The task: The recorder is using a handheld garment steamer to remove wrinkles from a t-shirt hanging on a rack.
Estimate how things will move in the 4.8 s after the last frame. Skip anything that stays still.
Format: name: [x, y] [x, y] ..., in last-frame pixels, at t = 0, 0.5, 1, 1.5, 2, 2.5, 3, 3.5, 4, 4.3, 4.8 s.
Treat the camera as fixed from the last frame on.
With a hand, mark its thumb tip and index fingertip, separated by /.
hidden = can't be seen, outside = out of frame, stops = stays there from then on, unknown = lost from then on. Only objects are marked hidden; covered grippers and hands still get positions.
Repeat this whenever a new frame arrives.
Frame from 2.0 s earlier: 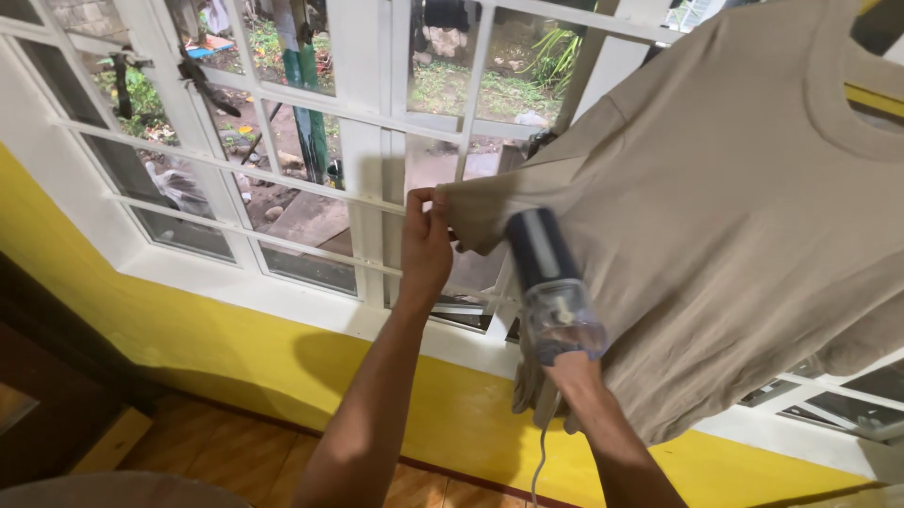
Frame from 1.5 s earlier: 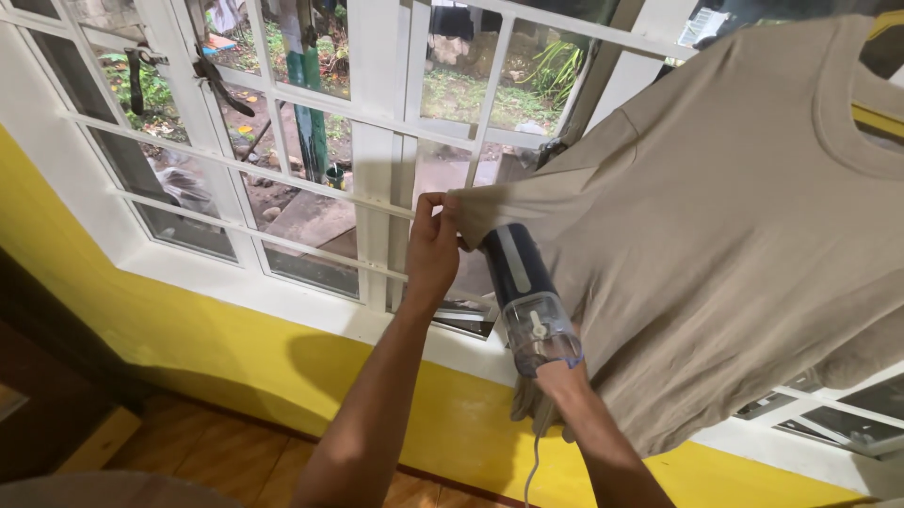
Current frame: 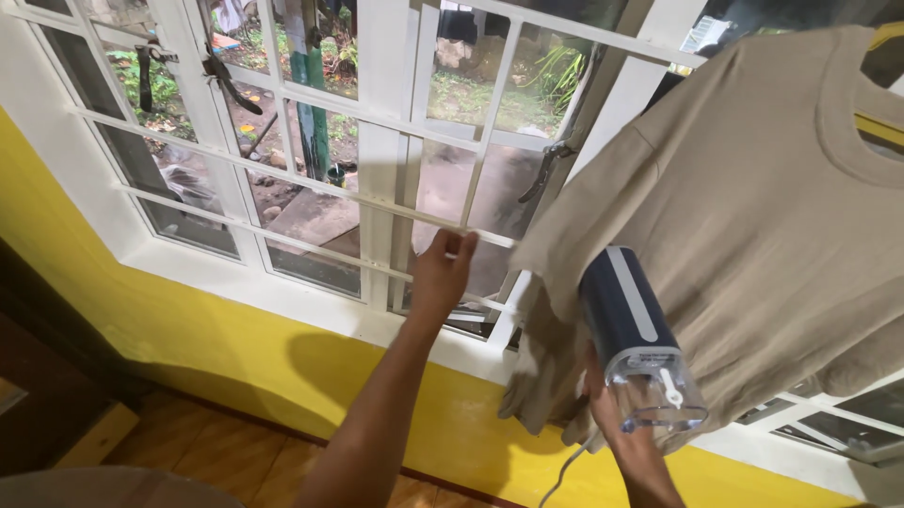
navy handheld garment steamer: [637, 339] [666, 361] [564, 293] [552, 272] [567, 248] [569, 250] [622, 259] [635, 254] [586, 288] [569, 304] [567, 332]
beige t-shirt: [756, 247] [763, 248] [740, 249] [731, 258] [730, 250] [735, 251] [775, 251] [782, 275] [740, 261] [730, 261] [732, 263]
left hand: [474, 235]/[463, 243] [512, 262]/[509, 255] [458, 251]/[458, 243] [454, 233]/[454, 224] [451, 230]/[446, 217] [452, 240]/[448, 210] [468, 293]/[487, 274] [486, 322]/[496, 307] [460, 325]/[463, 315] [460, 332]/[460, 323] [464, 341]/[456, 333]
right hand: [588, 350]/[592, 377] [603, 354]/[602, 398] [552, 331]/[556, 345] [528, 300]/[536, 317] [524, 283]/[537, 291] [528, 287]/[542, 282] [577, 292]/[586, 290] [577, 291]/[584, 324] [552, 341]/[553, 355] [554, 372]/[539, 367] [544, 387]/[558, 411]

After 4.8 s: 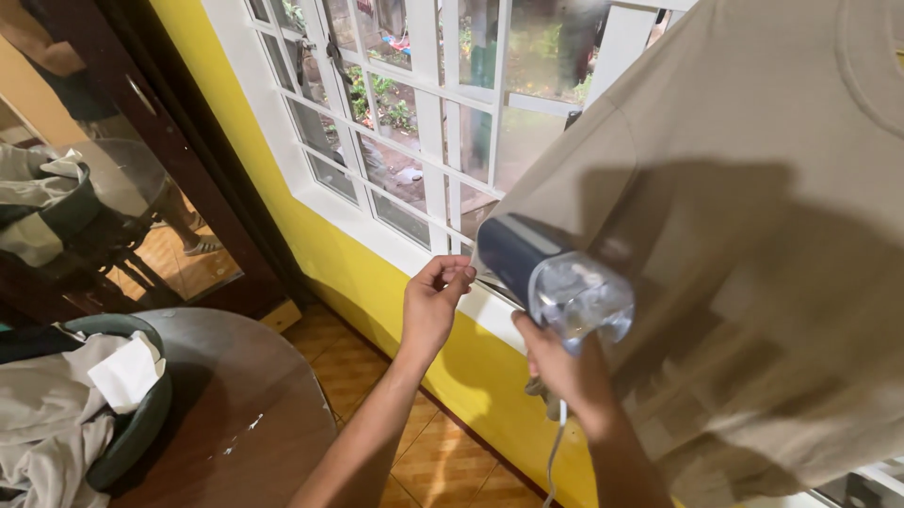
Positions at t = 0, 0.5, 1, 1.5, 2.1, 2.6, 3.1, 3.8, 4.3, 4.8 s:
navy handheld garment steamer: [552, 278] [580, 255] [733, 282] [759, 294] [903, 314] outside outside outside [837, 290] [868, 327]
beige t-shirt: [777, 254] [774, 260] [786, 257] [771, 257] [718, 249] stops
left hand: [471, 271]/[470, 266] [475, 286]/[476, 280] [422, 173]/[420, 171] [449, 168]/[434, 152] [682, 233]/[707, 196] [780, 305]/[809, 248] [843, 432]/[818, 304] [823, 440]/[841, 353] [739, 409]/[752, 309] [770, 426]/[796, 338]
right hand: [517, 317]/[527, 342] [531, 290]/[534, 314] [664, 307]/[673, 316] [685, 321]/[695, 327] [788, 317]/[767, 351] [833, 329]/[830, 328] [815, 328]/[827, 324] [855, 327]/[845, 339] [742, 313]/[753, 320] [781, 332]/[765, 350]

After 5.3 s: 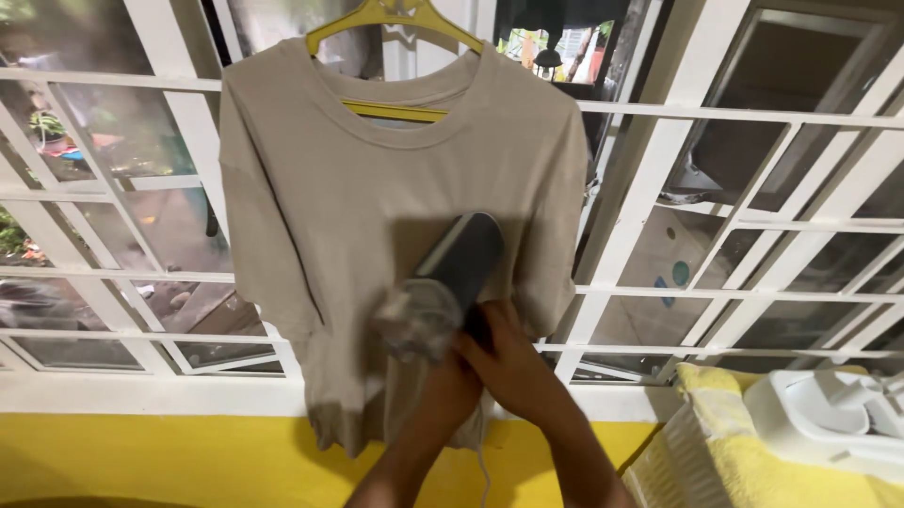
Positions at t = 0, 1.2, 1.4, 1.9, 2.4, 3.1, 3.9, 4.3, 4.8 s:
navy handheld garment steamer: [442, 286] [527, 301] [565, 284] [627, 290] [673, 312] [593, 297] [579, 296] [620, 308] [683, 301]
beige t-shirt: [400, 240] [390, 235] [392, 225] [406, 238] [410, 235] [400, 236] [405, 236] [405, 236] [425, 229]
left hand: [489, 346]/[485, 329] [574, 356]/[564, 351] [602, 343]/[594, 341] [608, 356]/[594, 359] [626, 358]/[621, 336] [586, 372]/[581, 362] [593, 370]/[572, 334] [603, 366]/[596, 345] [640, 397]/[644, 381]
right hand: [470, 338]/[477, 322] [698, 290]/[687, 281] [731, 289]/[722, 280] [757, 301]/[744, 311] [761, 293]/[752, 293] [762, 288]/[765, 283] [758, 292]/[754, 286] [759, 300]/[758, 295] [785, 303]/[794, 282]

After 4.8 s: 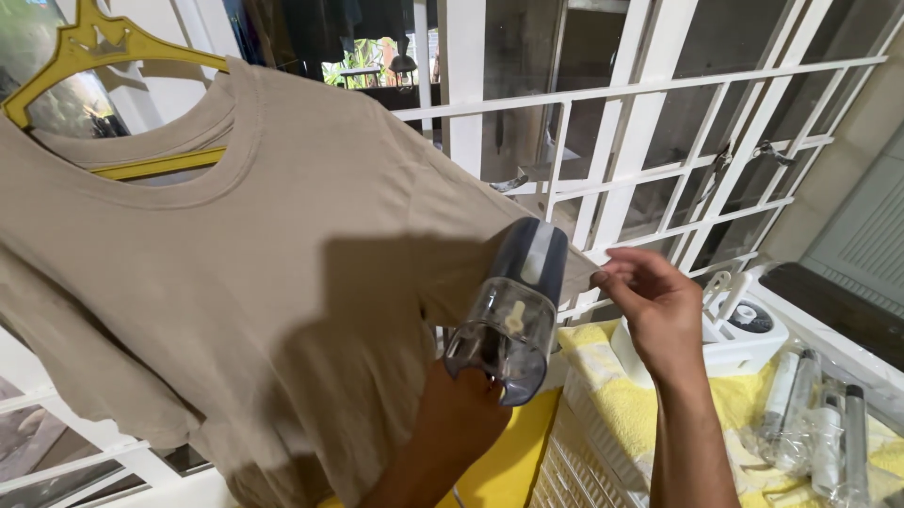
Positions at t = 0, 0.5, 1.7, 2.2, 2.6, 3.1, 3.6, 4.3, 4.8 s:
navy handheld garment steamer: [514, 303] [540, 317] [530, 302] [475, 265] [448, 237] [432, 233] [491, 261] [532, 304] [519, 279]
left hand: [496, 407]/[497, 390] [499, 412]/[498, 397] [508, 361]/[509, 331] [466, 337]/[455, 310] [449, 304]/[438, 288] [458, 311]/[449, 287] [480, 333]/[457, 276] [510, 361]/[497, 308] [500, 343]/[483, 293]
right hand: [604, 278]/[607, 258] [615, 276]/[629, 252] [615, 281]/[626, 253] stops

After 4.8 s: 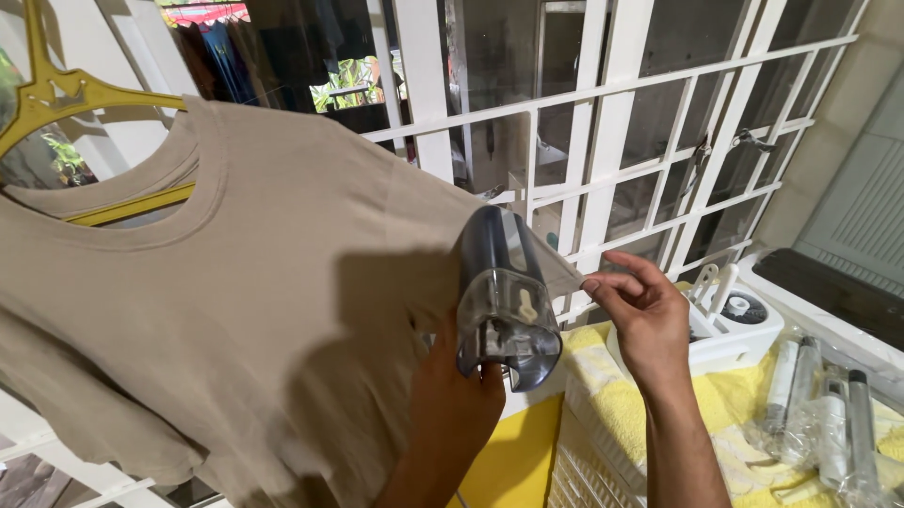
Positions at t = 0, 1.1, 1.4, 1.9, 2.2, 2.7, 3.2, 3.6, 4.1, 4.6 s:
navy handheld garment steamer: [504, 289] [503, 311] [464, 298] [486, 333] [448, 318] [500, 287] [444, 247] [494, 270] [546, 297] [471, 263]
left hand: [490, 355]/[470, 306] [489, 368]/[475, 326] [460, 364]/[446, 331] [467, 391]/[450, 338] [440, 381]/[423, 328] [480, 358]/[457, 299] [441, 312]/[410, 264] [475, 327]/[447, 281] [516, 374]/[492, 321] [461, 330]/[437, 291]
right hand: [595, 286]/[604, 256] [598, 283]/[608, 257] [598, 281]/[604, 258] [606, 272]/[611, 254] [602, 266]/[606, 248] stops

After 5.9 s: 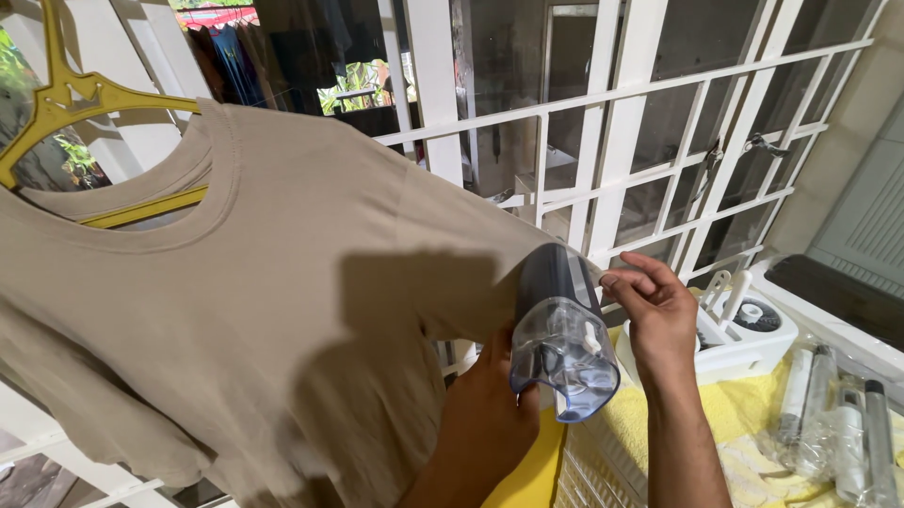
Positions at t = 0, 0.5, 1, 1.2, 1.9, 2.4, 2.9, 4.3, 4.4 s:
navy handheld garment steamer: [561, 325] [549, 307] [516, 289] [497, 279] [441, 297] [441, 317] [418, 350] [488, 356] [498, 357]
beige t-shirt: [236, 332] [235, 330] [238, 331] [238, 329] [234, 326] [234, 320] [232, 319] [247, 317] [246, 315]
left hand: [530, 382]/[524, 341] [523, 365]/[515, 321] [499, 355]/[473, 297] [484, 343]/[454, 291] [441, 353]/[425, 318] [436, 375]/[412, 320] [414, 412]/[397, 358] [470, 399]/[453, 362] [477, 393]/[463, 362]
right hand: [616, 279]/[622, 256] [615, 281]/[622, 258] [609, 283]/[617, 259] [609, 284]/[617, 259] [608, 273]/[612, 252] [523, 296]/[545, 260] [514, 290]/[511, 285] [573, 249]/[560, 247] [571, 251]/[562, 248]

